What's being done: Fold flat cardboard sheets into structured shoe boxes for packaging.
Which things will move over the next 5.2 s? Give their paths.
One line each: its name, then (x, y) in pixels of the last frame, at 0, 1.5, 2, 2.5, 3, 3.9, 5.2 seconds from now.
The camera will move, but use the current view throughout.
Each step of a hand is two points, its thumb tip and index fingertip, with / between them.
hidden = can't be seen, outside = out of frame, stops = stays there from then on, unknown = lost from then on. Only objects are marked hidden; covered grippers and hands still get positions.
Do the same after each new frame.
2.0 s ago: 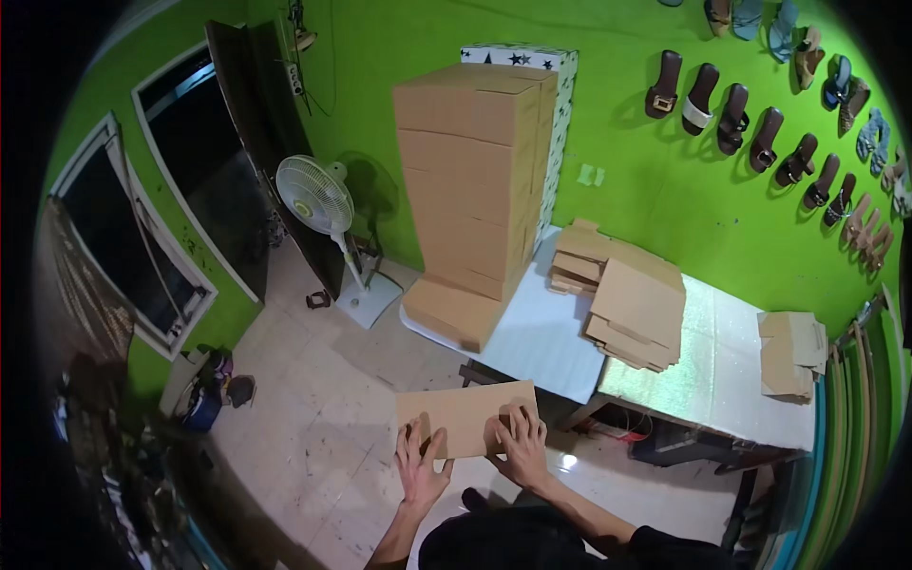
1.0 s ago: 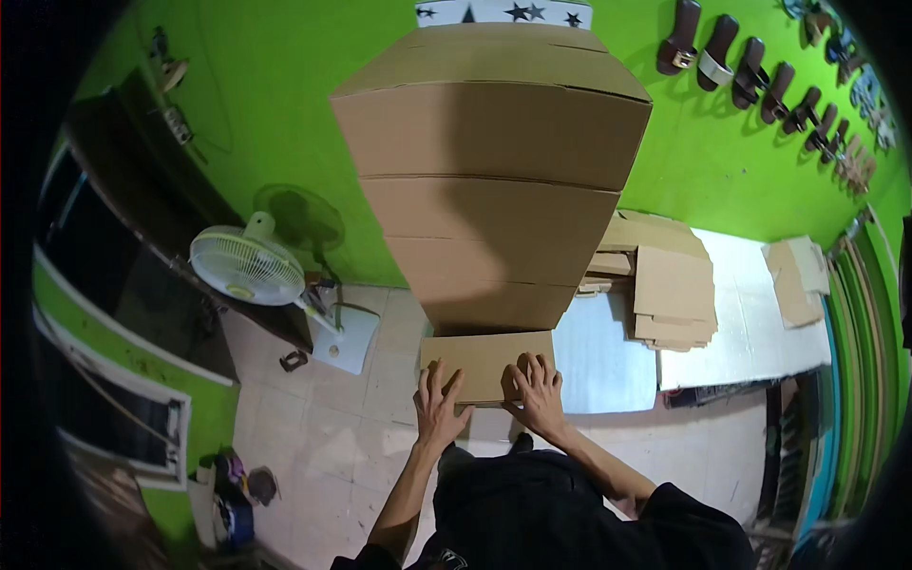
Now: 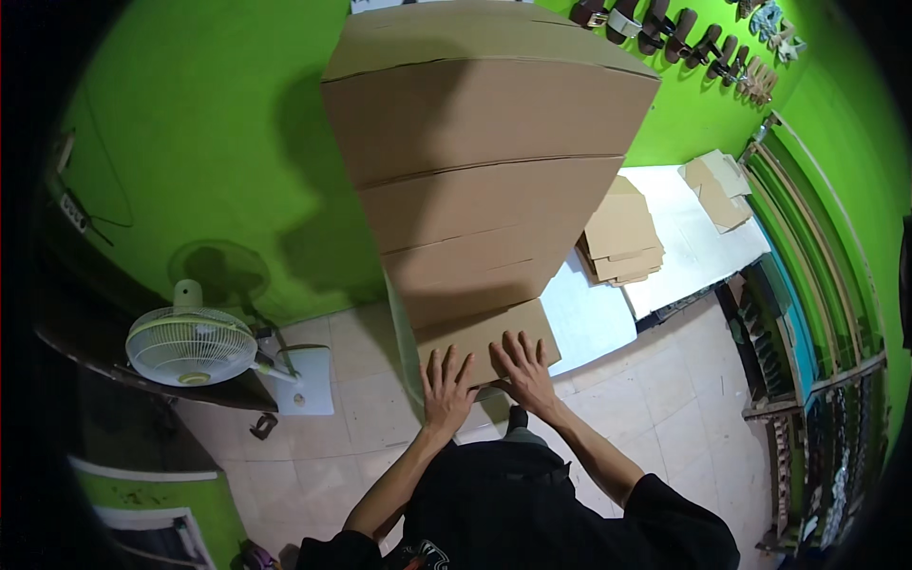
foldable brown cardboard box blank: (715, 192) (715, 192) (715, 192) (715, 192) (715, 192) (719, 197) (702, 221)
left hand: (478, 389)/(472, 356) (609, 463)/(581, 457) (690, 394)/(681, 367) (741, 330)/(733, 306) (738, 267)/(732, 246) (717, 237)/(711, 226) (709, 233)/(705, 234)
right hand: (494, 384)/(495, 343) (624, 443)/(607, 418) (714, 378)/(718, 345) (746, 322)/(749, 297) (755, 270)/(757, 252) (747, 235)/(741, 218) (735, 260)/(730, 239)

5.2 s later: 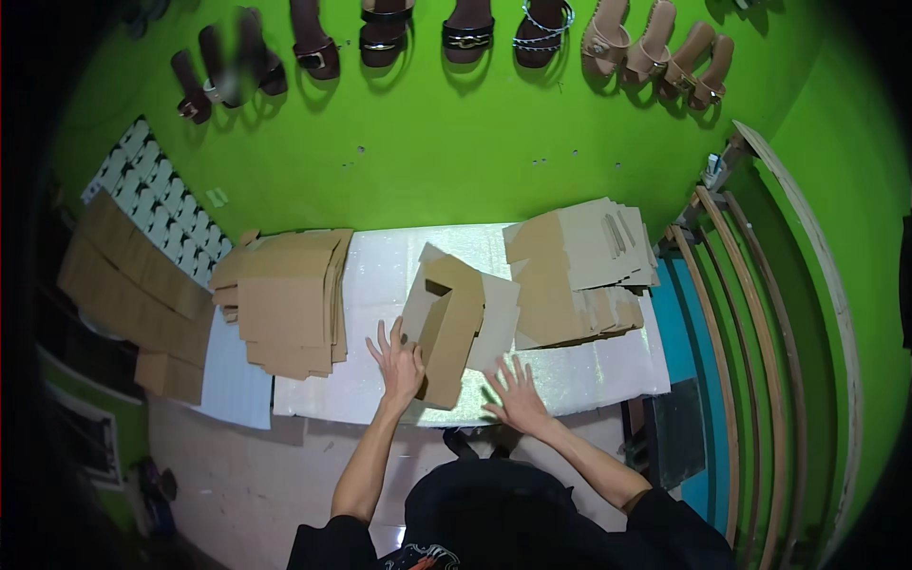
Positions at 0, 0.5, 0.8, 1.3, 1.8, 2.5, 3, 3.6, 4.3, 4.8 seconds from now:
foldable brown cardboard box blank: (453, 325) (450, 358) (446, 358) (453, 356) (446, 358) (440, 348) (446, 348) (435, 323) (438, 357) (435, 362)
left hand: (416, 352)/(414, 350) (421, 408)/(423, 401) (427, 406)/(424, 403) (414, 390)/(401, 371) (384, 374)/(379, 378) (364, 354)/(364, 358) (387, 374)/(370, 373) (371, 341)/(373, 342) (386, 385)/(383, 390) (385, 390)/(383, 394)
right hand: (485, 407)/(486, 370) (506, 391)/(504, 365) (494, 384)/(493, 359) (491, 350)/(502, 333) (505, 346)/(512, 348) (523, 355)/(528, 360) (512, 357)/(528, 360) (497, 326)/(502, 323) (497, 377)/(503, 375) (496, 383)/(502, 380)

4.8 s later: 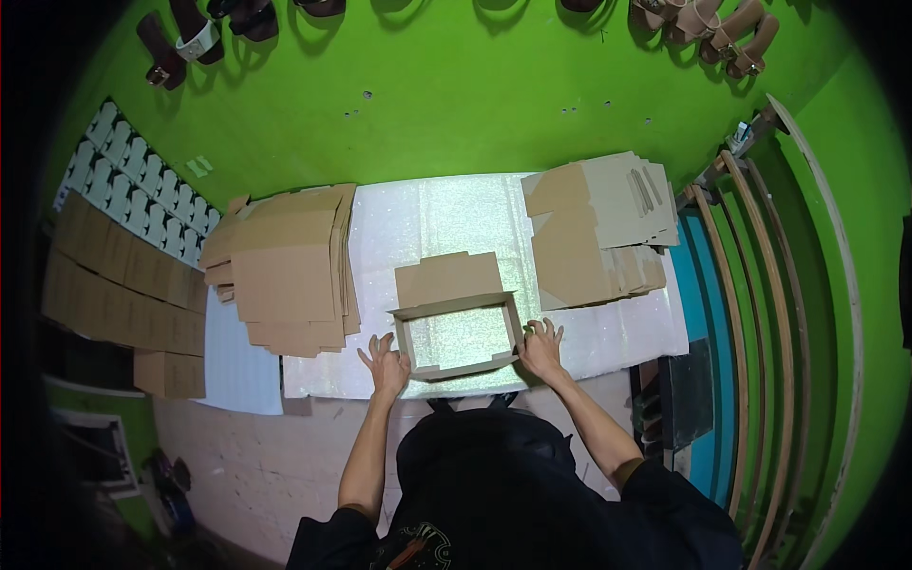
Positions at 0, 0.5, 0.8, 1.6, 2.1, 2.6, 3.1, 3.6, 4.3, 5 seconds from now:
left hand: (403, 359)/(401, 364) (400, 357)/(396, 360) (401, 356)/(396, 359) (400, 318)/(398, 314) (413, 351)/(408, 337) (398, 350)/(395, 330) (376, 365)/(359, 365) (422, 373)/(408, 351) (431, 361)/(418, 339) (443, 353)/(417, 302)
right hand: (521, 346)/(526, 342) (515, 346)/(521, 342) (517, 344)/(523, 339) (492, 300)/(494, 292) (503, 339)/(498, 316) (511, 338)/(500, 315) (509, 340)/(500, 313) (496, 370)/(502, 315) (494, 369)/(500, 315) (503, 341)/(513, 295)

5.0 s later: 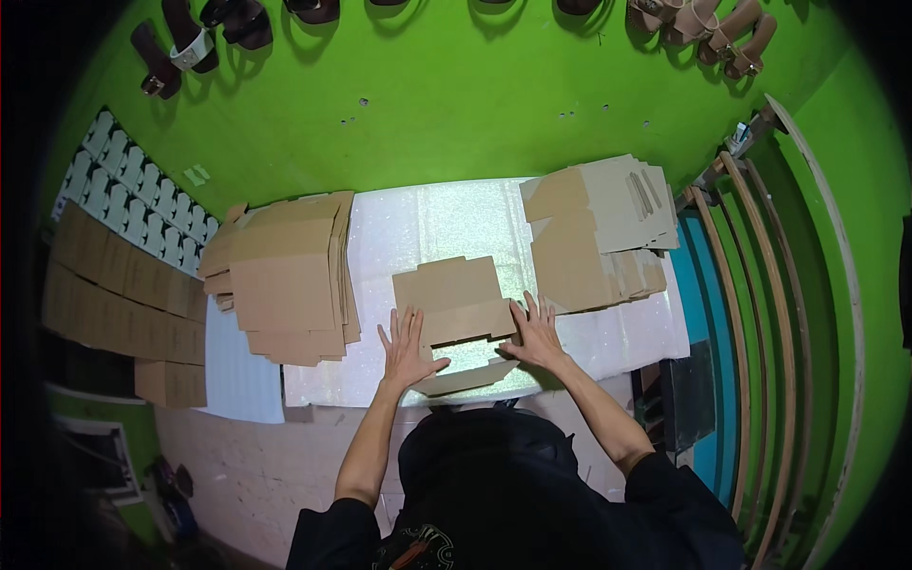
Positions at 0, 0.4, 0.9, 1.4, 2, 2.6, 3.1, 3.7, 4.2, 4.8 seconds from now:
left hand: (444, 360)/(417, 310) (434, 352)/(413, 307) (432, 351)/(427, 315) (438, 348)/(426, 315) (443, 348)/(428, 315) (387, 367)/(385, 348) (416, 386)/(397, 368) (420, 377)/(428, 352) (433, 367)/(416, 340) (441, 385)/(429, 312)
right hand: (503, 347)/(513, 301) (497, 339)/(496, 295) (513, 334)/(535, 297) (507, 349)/(513, 326) (493, 349)/(502, 314) (530, 354)/(524, 337) (500, 368)/(518, 341) (478, 375)/(476, 343) (478, 372)/(484, 331) (481, 375)/(468, 308)

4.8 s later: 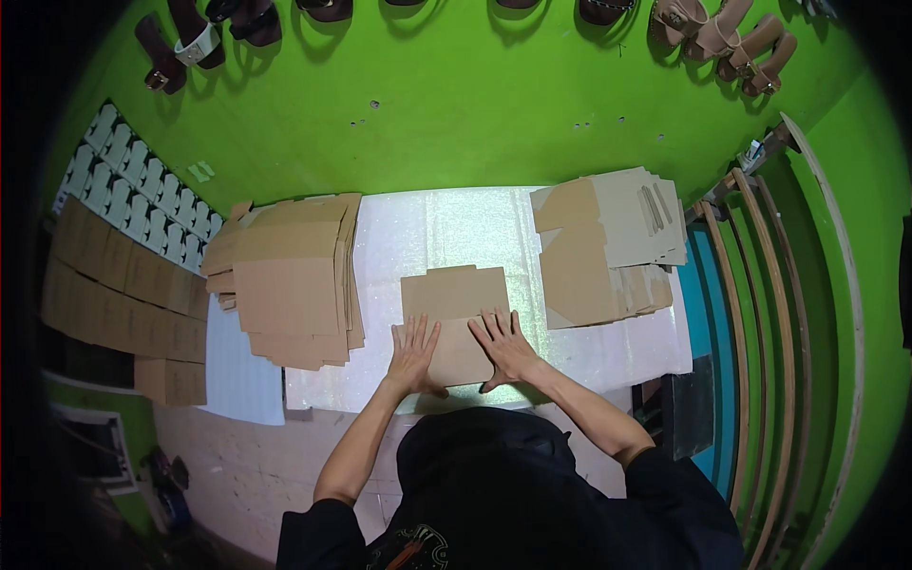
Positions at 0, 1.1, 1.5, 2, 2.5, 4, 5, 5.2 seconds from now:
foldable brown cardboard box blank: (455, 332) (455, 305) (460, 310) (461, 332) (468, 371) (464, 331) stops
left hand: (445, 393)/(436, 321) (446, 324)/(426, 287) (431, 349)/(427, 325) (433, 383)/(418, 315) (431, 370)/(418, 342) (428, 402)/(429, 388) (453, 333)/(437, 298) (452, 328)/(434, 294)
right hand: (485, 386)/(476, 318) (479, 312)/(493, 287) (493, 347)/(502, 336) (489, 365)/(493, 309) (491, 364)/(501, 330) (503, 394)/(499, 382) (476, 335)/(473, 318) (477, 336)/(473, 318)

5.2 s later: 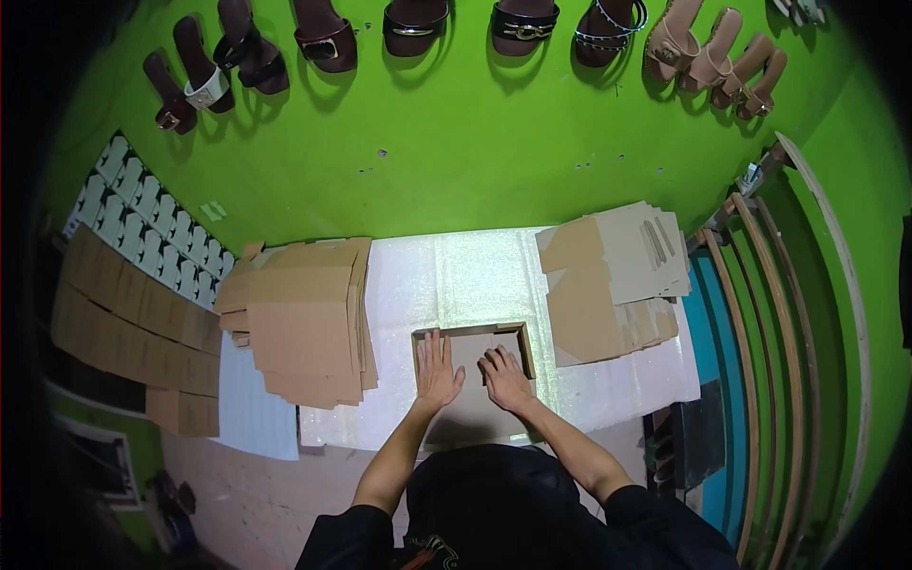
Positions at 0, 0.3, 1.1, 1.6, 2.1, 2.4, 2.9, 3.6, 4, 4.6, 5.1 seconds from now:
left hand: (462, 369)/(443, 337) (450, 361)/(430, 329) (451, 366)/(432, 330) (452, 367)/(435, 330) (451, 368)/(434, 332) (449, 366)/(435, 329) (413, 374)/(384, 348) (439, 376)/(409, 349) (438, 362)/(408, 331) (440, 345)/(425, 319) unknown
right hand: (487, 376)/(482, 359) (487, 378)/(483, 361) (489, 354)/(497, 325) (496, 355)/(497, 323) (495, 356)/(501, 321) (496, 353)/(501, 318) (524, 358)/(548, 326) (501, 357)/(527, 324) (502, 355)/(527, 325) (504, 356)/(527, 326) (490, 346)/(513, 308)

